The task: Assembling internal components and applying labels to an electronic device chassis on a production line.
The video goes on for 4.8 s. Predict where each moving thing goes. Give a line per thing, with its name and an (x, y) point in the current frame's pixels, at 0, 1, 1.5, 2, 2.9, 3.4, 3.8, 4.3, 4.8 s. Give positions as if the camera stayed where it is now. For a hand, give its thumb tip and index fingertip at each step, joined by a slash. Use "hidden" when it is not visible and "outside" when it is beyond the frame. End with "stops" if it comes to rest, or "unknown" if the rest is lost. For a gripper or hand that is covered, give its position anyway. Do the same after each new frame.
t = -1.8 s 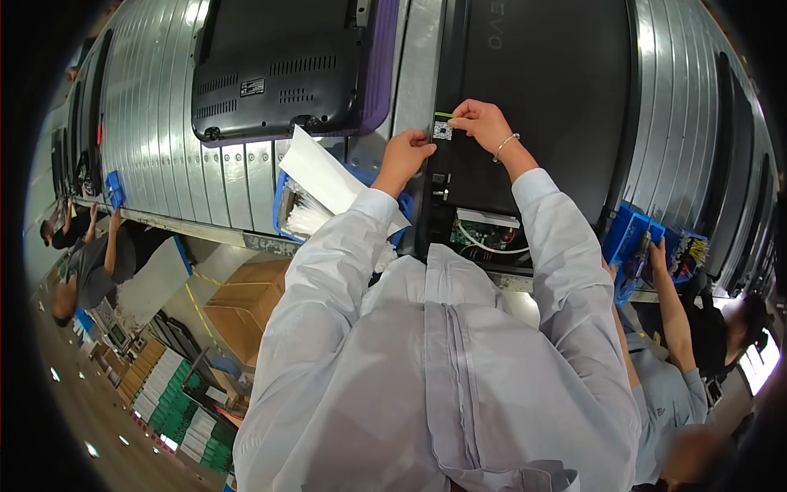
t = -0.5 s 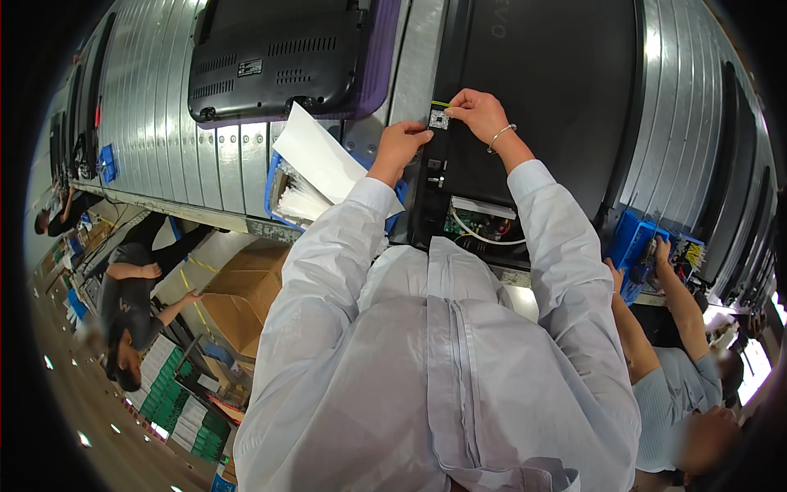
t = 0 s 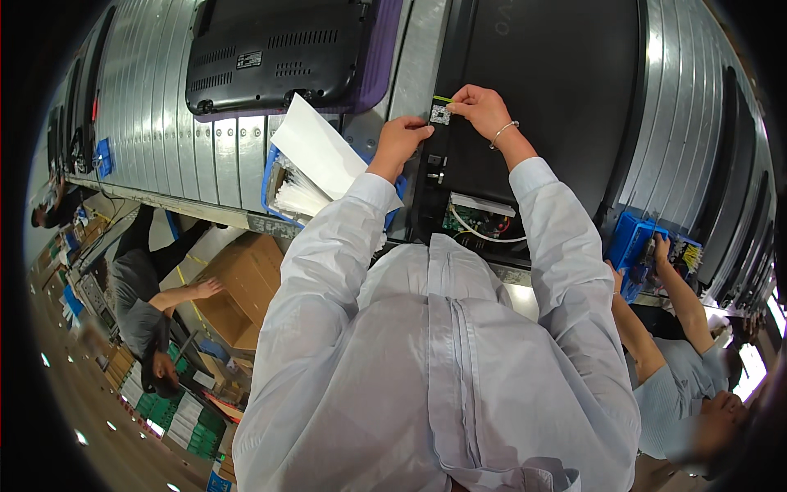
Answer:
bundle of white zip ties: (306, 199) (306, 199) (306, 199) (306, 199) (327, 216) (331, 211) (332, 226) (336, 217) (336, 217)
white zip tie: hidden hidden hidden hidden hidden hidden (413, 241) (497, 279) (509, 276)
left hand: (431, 129)/(426, 123) (439, 119)/(428, 124) (440, 118)/(426, 119) (444, 98)/(427, 96) (325, 238)/(328, 227) (330, 196)/(344, 187) (335, 197)/(347, 190) (472, 236)/(481, 231) (513, 276)/(513, 276)
right hand: (450, 107)/(455, 106) (450, 100)/(458, 102) (451, 99)/(461, 97) (486, 170)/(484, 171) (396, 232)/(395, 225) (391, 213)/(393, 211) (437, 267)/(439, 267) (496, 314)/(498, 308) (510, 299)/(507, 296)

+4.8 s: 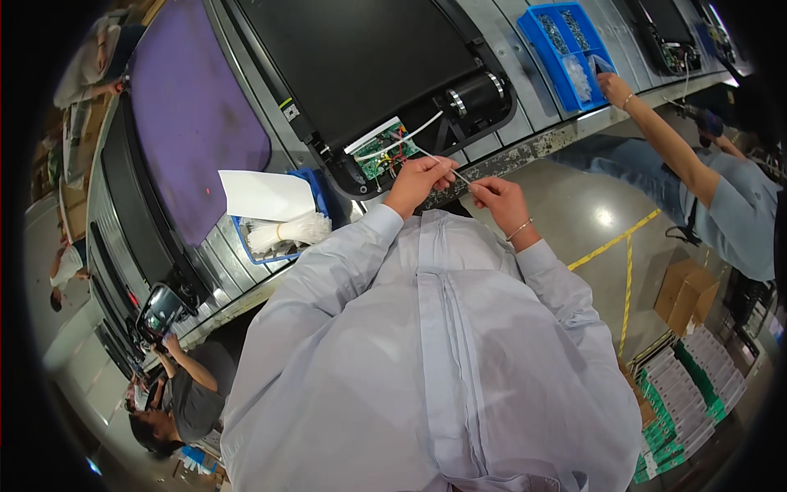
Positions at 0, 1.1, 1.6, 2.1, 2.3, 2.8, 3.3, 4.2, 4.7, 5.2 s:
blue plastic supply basket: (280, 215) (280, 215) (280, 215) (280, 215) (280, 215) (280, 215) (280, 215) (280, 215) (280, 215) (265, 234)
bundle of white zip ties: (282, 231) (282, 231) (282, 231) (282, 231) (282, 231) (282, 231) (282, 231) (282, 231) (282, 231) (261, 249)
white zip tie: (448, 169) (447, 143) (441, 145) (434, 148) (432, 149) (431, 152) (428, 158) (415, 163) hidden hidden
left hand: (446, 163)/(454, 165) (429, 142)/(438, 144) (417, 132)/(418, 130) (429, 161)/(425, 153) (427, 156)/(425, 150) (424, 156)/(420, 156) (420, 162)/(417, 160) (406, 158)/(407, 157) (363, 217)/(360, 213) (292, 248)/(286, 241)
right hand: (473, 188)/(472, 189) (450, 146)/(453, 148) (441, 150)/(442, 151) (440, 152)/(444, 150) (437, 155)/(440, 151) (437, 159)/(439, 156) (430, 163)/(431, 159) (427, 171)/(430, 170) (412, 169)/(415, 165) (284, 185)/(283, 168)

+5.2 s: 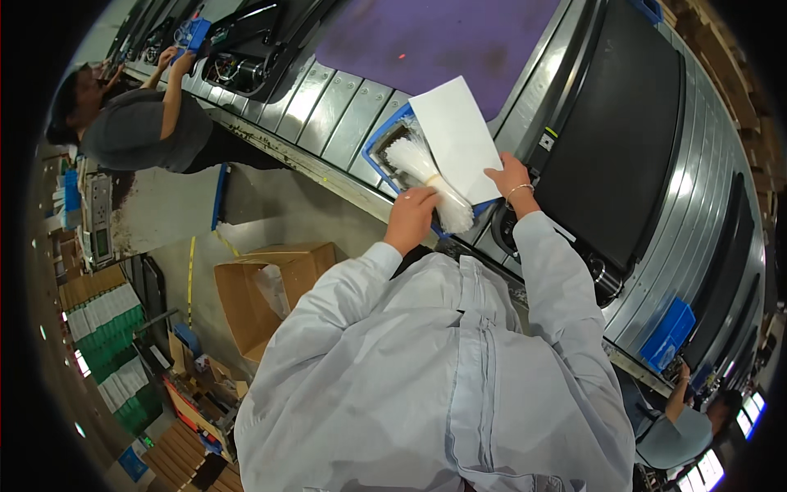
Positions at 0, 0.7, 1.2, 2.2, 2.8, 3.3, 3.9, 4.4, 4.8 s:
white-backed sticker sheet: (459, 138) (401, 154) (390, 145) (431, 149) stops
bundle of white zip ties: (432, 180) (436, 198) (430, 183) (424, 175) stops
white zip tie: hidden hidden hidden (513, 272) (524, 263) (522, 252) (523, 248) stops
left hand: (431, 207)/(438, 197) (434, 201)/(446, 195) (431, 195)/(450, 187) (515, 265)/(516, 262) (529, 245)/(540, 245) (527, 246)/(538, 242) (528, 246)/(537, 245) (523, 236)/(527, 239) (529, 235)/(529, 235)
right hand: (489, 163)/(501, 151) (458, 174)/(459, 165) (426, 118)/(432, 116) (512, 281)/(508, 280) (520, 278)/(516, 278) (518, 260)/(517, 262) (514, 254)/(518, 246) (520, 255)/(522, 244) (513, 247)/(522, 243)

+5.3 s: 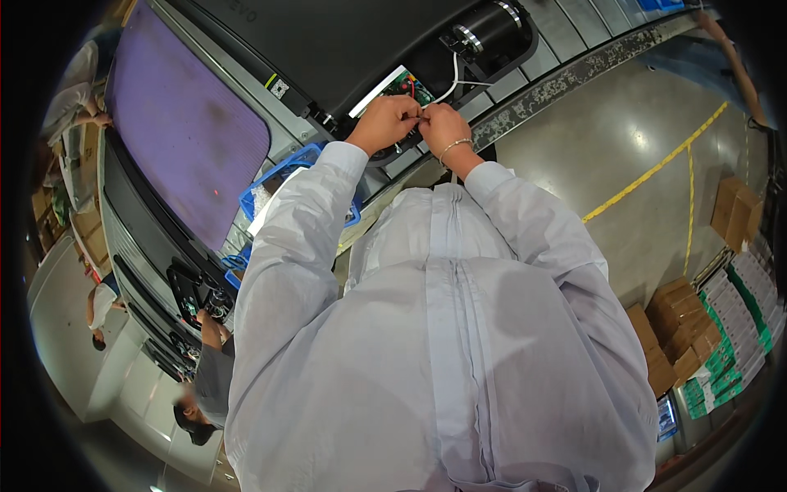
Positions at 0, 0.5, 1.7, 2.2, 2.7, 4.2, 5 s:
white-backed sticker sheet: (272, 203) (272, 203) (272, 203) (272, 203) (272, 203) (272, 203) (270, 233)
blue plastic supply basket: (284, 188) (284, 188) (284, 188) (284, 188) (284, 188) (284, 188) (287, 218)
left hand: (414, 123)/(412, 117) (414, 117)/(415, 106) (415, 121)/(418, 114) (419, 121)/(422, 120) (427, 123)/(430, 122) (415, 122)/(413, 115) (321, 225)/(326, 215)
right hand: (426, 122)/(428, 120) (424, 124)/(427, 121) (418, 122)/(420, 124) (427, 127)/(430, 125) (423, 105)/(428, 103) (418, 119)/(429, 121) (293, 197)/(281, 190)

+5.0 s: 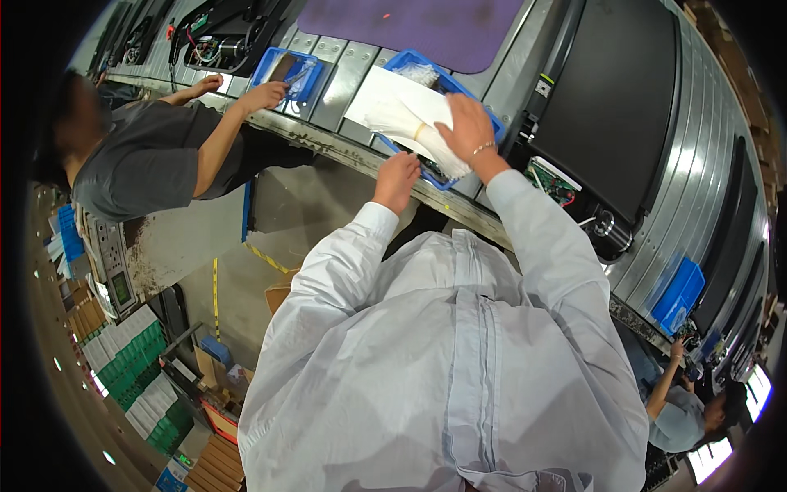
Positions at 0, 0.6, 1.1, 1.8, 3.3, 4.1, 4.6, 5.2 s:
white-backed sticker sheet: (400, 101) (393, 115) (421, 105) (421, 105) (421, 105) (421, 105) (421, 105) (409, 101)
blue-handled scissors: hidden (456, 118) (499, 152) (560, 258) (535, 225) (544, 230) (468, 99) (455, 97)
left hand: (410, 153)/(413, 152) (426, 134)/(415, 145) (421, 187)/(421, 188) (583, 234)/(587, 230) (553, 196)/(551, 192) (424, 86)/(425, 89) (379, 213)/(382, 212) (395, 133)/(395, 139)
right hand: (442, 117)/(445, 102) (447, 137)/(448, 126) (515, 163)/(516, 143) (551, 267)/(571, 266) (536, 238)/(547, 234) (536, 245)/(554, 237) (487, 107)/(484, 101) (524, 275)/(525, 270)

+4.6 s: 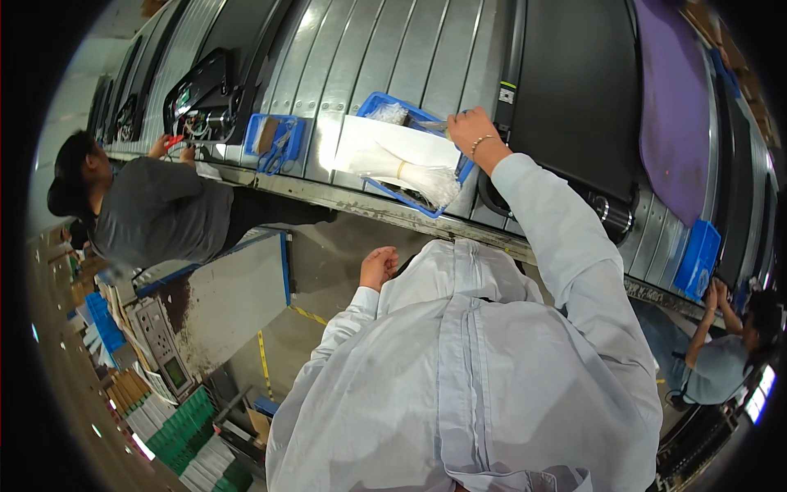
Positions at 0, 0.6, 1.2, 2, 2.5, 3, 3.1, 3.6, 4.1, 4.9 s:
white-backed sticker sheet: (396, 143) (392, 143) (384, 212) (655, 248) (658, 246) (706, 265) (722, 265) (744, 314) (750, 317) (750, 308)
blue plastic supply basket: (409, 154) (404, 154) (396, 221) (641, 251) (641, 249) (651, 254) (656, 259) (728, 289) stops
bundle of white zip ties: (401, 170) (392, 169) (380, 238) (637, 256) (636, 255) (648, 269) (655, 266) hidden hidden (712, 282)
blue-handled scissors: (445, 127) (432, 126) (402, 172) (647, 239) (647, 241) (681, 252) (687, 254) (722, 267) stops
left hand: (389, 250)/(392, 248) (388, 174)/(389, 178) (372, 242)/(374, 239) (619, 256)/(615, 255) (622, 260)/(618, 261) (636, 275)/(631, 276) (644, 276)/(639, 277) (719, 309)/(718, 304) (730, 312)/(729, 307) (737, 295)/(735, 291)
right hand: (462, 131)/(459, 125) (536, 278)/(536, 273) (551, 357)/(550, 355) (550, 389)/(546, 388) (676, 293)/(680, 285) (691, 266)/(692, 266) (707, 271)/(708, 271) (722, 319)/(729, 313) (736, 319)/(742, 305) (737, 305)/(743, 301)

